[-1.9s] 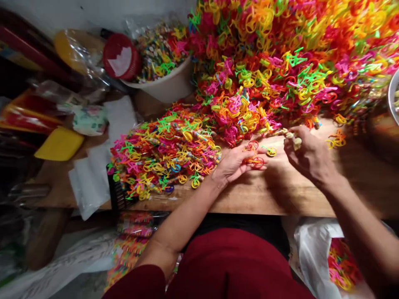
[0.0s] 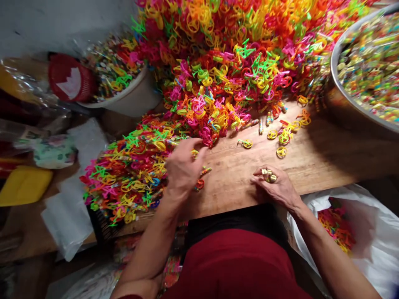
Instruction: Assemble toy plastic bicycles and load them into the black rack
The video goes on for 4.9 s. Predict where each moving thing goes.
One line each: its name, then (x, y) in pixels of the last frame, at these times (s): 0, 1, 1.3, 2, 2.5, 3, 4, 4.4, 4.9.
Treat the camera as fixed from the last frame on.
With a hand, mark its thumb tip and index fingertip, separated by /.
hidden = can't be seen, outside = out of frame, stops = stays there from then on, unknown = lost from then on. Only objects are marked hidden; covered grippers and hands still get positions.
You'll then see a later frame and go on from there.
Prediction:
bunch of wrapped candy sticks: (269, 175) outside (368, 205) (296, 149) (266, 151) (293, 149) (274, 179) (270, 184) (261, 191)
yellow toy wheel piece: (246, 144) (368, 235) hidden hidden hidden hidden hidden hidden hidden
yellow toy bicycle with red and lime wheels: hidden hidden hidden (256, 136) (240, 147) (244, 152) (252, 167) (251, 169) (245, 172)
pink toy bicycle with red and yellow wheels: hidden hidden hidden (265, 137) (250, 151) (273, 147) (256, 155) stops
left hand: (204, 149)/(202, 141) (376, 242)/(364, 220) (306, 132)/(299, 129) (261, 136)/(259, 131) (247, 154)/(246, 139) (249, 149)/(250, 151) (252, 161)/(254, 162) (254, 163)/(255, 165) (248, 169)/(245, 173)
right hand: (252, 178)/(257, 178) (379, 234)/(368, 214) unknown

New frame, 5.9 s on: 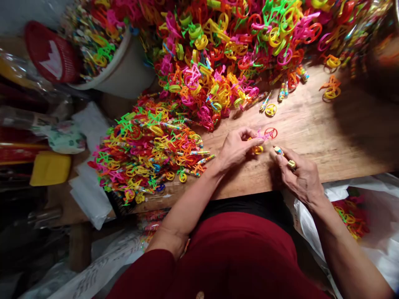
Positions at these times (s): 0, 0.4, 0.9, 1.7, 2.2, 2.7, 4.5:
bunch of wrapped candy sticks: (288, 161) (286, 164) (287, 168) (288, 170) (272, 174) (329, 119) (326, 144)
pink toy bicycle with red and yellow wheels: (264, 139) (259, 148) (262, 152) (266, 152) (259, 157) hidden hidden
left hand: (266, 140)/(257, 140) (259, 151)/(261, 150) (265, 152)/(261, 154) (270, 151)/(267, 155) (262, 155)/(255, 160) (126, 115)/(126, 114) (248, 127)/(244, 129)
right hand: (276, 159)/(271, 148) (268, 158)/(265, 152) (271, 161)/(267, 156) (275, 162)/(269, 155) (267, 169)/(259, 162) (323, 114)/(319, 111) (328, 143)/(314, 130)

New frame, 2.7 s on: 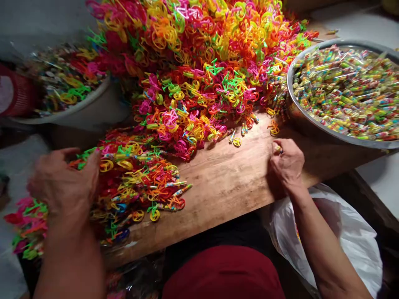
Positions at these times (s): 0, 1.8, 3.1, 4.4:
bunch of wrapped candy sticks: (277, 149) (278, 167) (250, 174) (250, 194)
orange toy bicycle with pink and lime wheels: hidden (216, 152) (227, 183) (230, 201)
left hand: (97, 153)/(97, 152) (221, 158)/(218, 159) (232, 185)/(227, 187) (231, 208)/(231, 205)
right hand: (272, 146)/(270, 144) (279, 167)/(269, 158) (234, 181)/(234, 180) (243, 201)/(238, 203)

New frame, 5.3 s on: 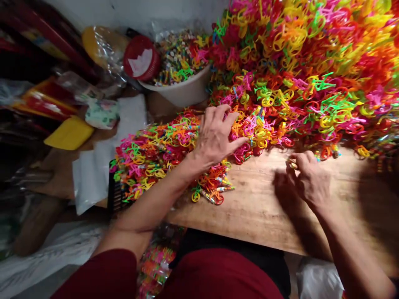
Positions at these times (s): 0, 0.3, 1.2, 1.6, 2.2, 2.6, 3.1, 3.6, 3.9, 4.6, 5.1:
bunch of wrapped candy sticks: (292, 165) (306, 195) (324, 201) (312, 204) (330, 223) (323, 222) (324, 231) (308, 237) (310, 200) (317, 193) (295, 200)
toy bicycle with pink and yellow wheels: hidden hidden (273, 173) (269, 180) (299, 203) (290, 198) (293, 206) (286, 212) (189, 123) hidden hidden
orange toy bicycle with red and yellow wheels: hidden hidden (294, 180) (290, 176) (290, 176) (290, 176) (290, 176) (290, 176) (290, 176) (295, 171) (287, 196)
wrapped candy stick: (290, 177) (288, 183) (306, 183) (287, 187) (309, 200) (295, 201) (296, 209) (290, 217) hidden hidden hidden
left hand: (245, 137)/(239, 115) (256, 128)/(245, 120) (279, 172)/(281, 178) (276, 180)/(275, 183) (298, 208)/(293, 204) (298, 205)/(294, 199) (302, 214)/(293, 208) (294, 215)/(283, 211) (196, 126)/(182, 117) (291, 177)/(290, 177) (296, 199)/(289, 195)
right hand: (288, 165)/(289, 161) (294, 185)/(296, 184) (307, 186)/(301, 183) (295, 194)/(290, 188) (310, 204)/(304, 195) (305, 209)/(299, 201) (301, 215)/(296, 207) (290, 223)/(284, 211) (300, 193)/(297, 182) (313, 196)/(308, 189) (298, 206)/(291, 198)

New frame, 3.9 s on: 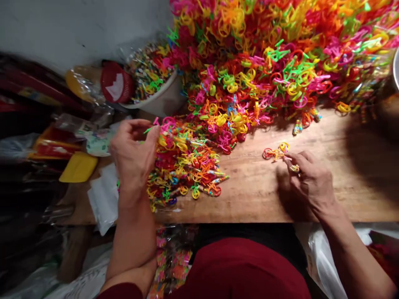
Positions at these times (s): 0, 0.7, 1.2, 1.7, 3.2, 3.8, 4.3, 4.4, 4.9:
bunch of wrapped candy sticks: (294, 168) (300, 159) (277, 171) (279, 176) hidden hidden hidden hidden hidden
orange toy bicycle with red and yellow wheels: (276, 152) (278, 146) (271, 170) (275, 176) hidden hidden hidden hidden hidden
orange toy bicycle with yellow wheels: hidden hidden hidden hidden hidden (262, 145) (273, 150) (277, 151) (278, 156)
pink toy bicycle with red wheels: hidden hidden hidden hidden hidden (275, 152) (282, 169) stops
wrapped candy stick: hidden hidden hidden hidden (300, 128) (289, 157) (288, 157) (288, 156) (283, 160)
left hand: (166, 127)/(152, 123) (274, 152)/(275, 152) (274, 170)/(273, 169) (281, 175)/(279, 173) (259, 123)/(256, 117) (266, 136)/(262, 142) (277, 154)/(269, 155) (279, 152)/(275, 155) (283, 154)/(271, 161)
right hand: (283, 164)/(279, 154) (296, 164)/(292, 159) (281, 175)/(275, 170) (283, 177)/(277, 177) (295, 136)/(290, 136) (289, 159)/(284, 156) (292, 162)/(285, 154) (290, 162)/(284, 155) (286, 167)/(283, 162)

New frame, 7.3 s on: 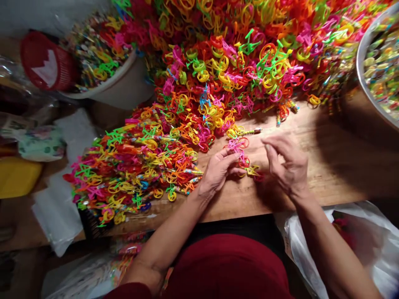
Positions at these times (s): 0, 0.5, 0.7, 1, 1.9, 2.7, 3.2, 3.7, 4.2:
pink toy bicycle with red wheels: (238, 153) (229, 155) (239, 162) (248, 169) (251, 172) (255, 183) (226, 181) hidden hidden
wrapped candy stick: (252, 132) (269, 140) (250, 161) (257, 167) (256, 170) (258, 180) hidden hidden hidden
left hand: (246, 155)/(242, 152) (235, 157)/(236, 159) (243, 164)/(241, 166) (249, 166)/(250, 169) (254, 167)/(252, 173) (263, 176)/(257, 184) (229, 167)/(228, 176) (214, 138)/(208, 137) (225, 143)/(225, 139)
right hand: (264, 148)/(255, 142) (259, 147)/(263, 145) (251, 164)/(252, 159) (259, 169)/(257, 164) (262, 176)/(257, 170) (264, 185)/(258, 179) (246, 187)/(240, 174) (272, 134)/(271, 135) (276, 133)/(275, 127)

